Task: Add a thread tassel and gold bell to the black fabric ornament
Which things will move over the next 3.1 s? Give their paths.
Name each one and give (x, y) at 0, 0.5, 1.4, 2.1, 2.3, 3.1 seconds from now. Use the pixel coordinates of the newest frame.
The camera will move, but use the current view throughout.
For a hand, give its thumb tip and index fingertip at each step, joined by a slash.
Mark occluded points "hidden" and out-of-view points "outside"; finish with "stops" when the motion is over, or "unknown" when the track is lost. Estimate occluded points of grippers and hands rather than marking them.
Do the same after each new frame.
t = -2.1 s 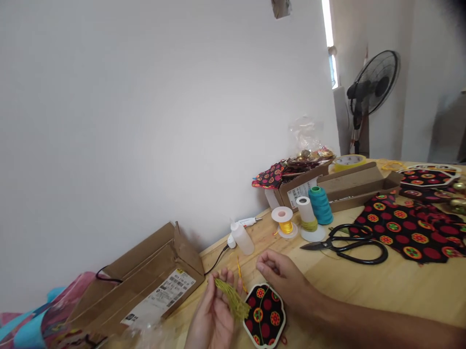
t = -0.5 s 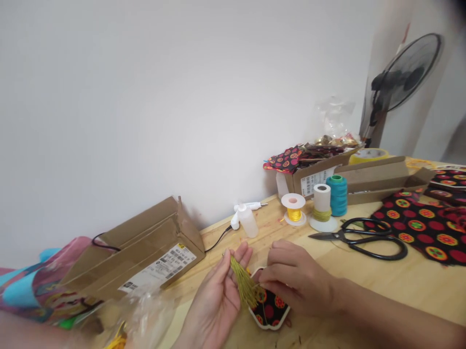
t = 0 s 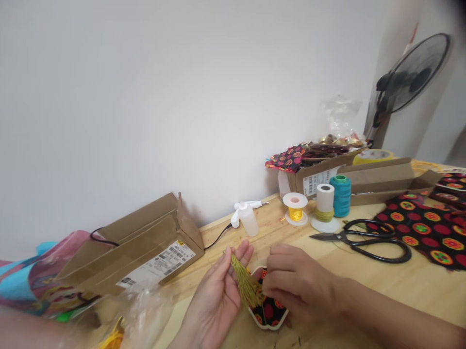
right hand: (269, 286)/(269, 297) (269, 291)/(271, 303) (269, 297)/(269, 310) (276, 309)/(277, 321) (270, 302)/(270, 313) (267, 290)/(266, 301)

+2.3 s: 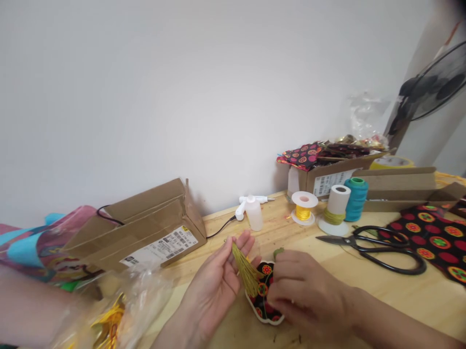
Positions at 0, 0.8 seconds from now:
olive-green thread tassel: (247, 271) (255, 278)
left hand: (235, 240)/(241, 236) (245, 244)/(249, 242)
right hand: (275, 297)/(274, 308) (272, 284)/(270, 295)

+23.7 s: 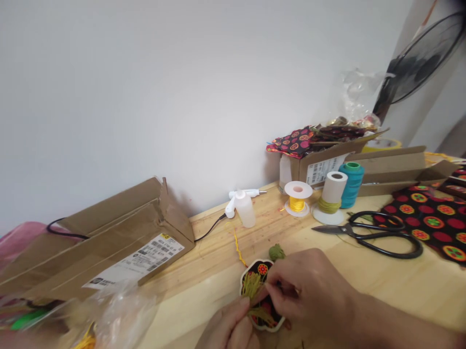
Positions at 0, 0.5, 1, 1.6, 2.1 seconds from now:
olive-green thread tassel: (252, 292) hidden hidden (294, 329) hidden
right hand: (277, 283)/(274, 294) (274, 248)/(273, 256) (293, 237)/(292, 248) unknown

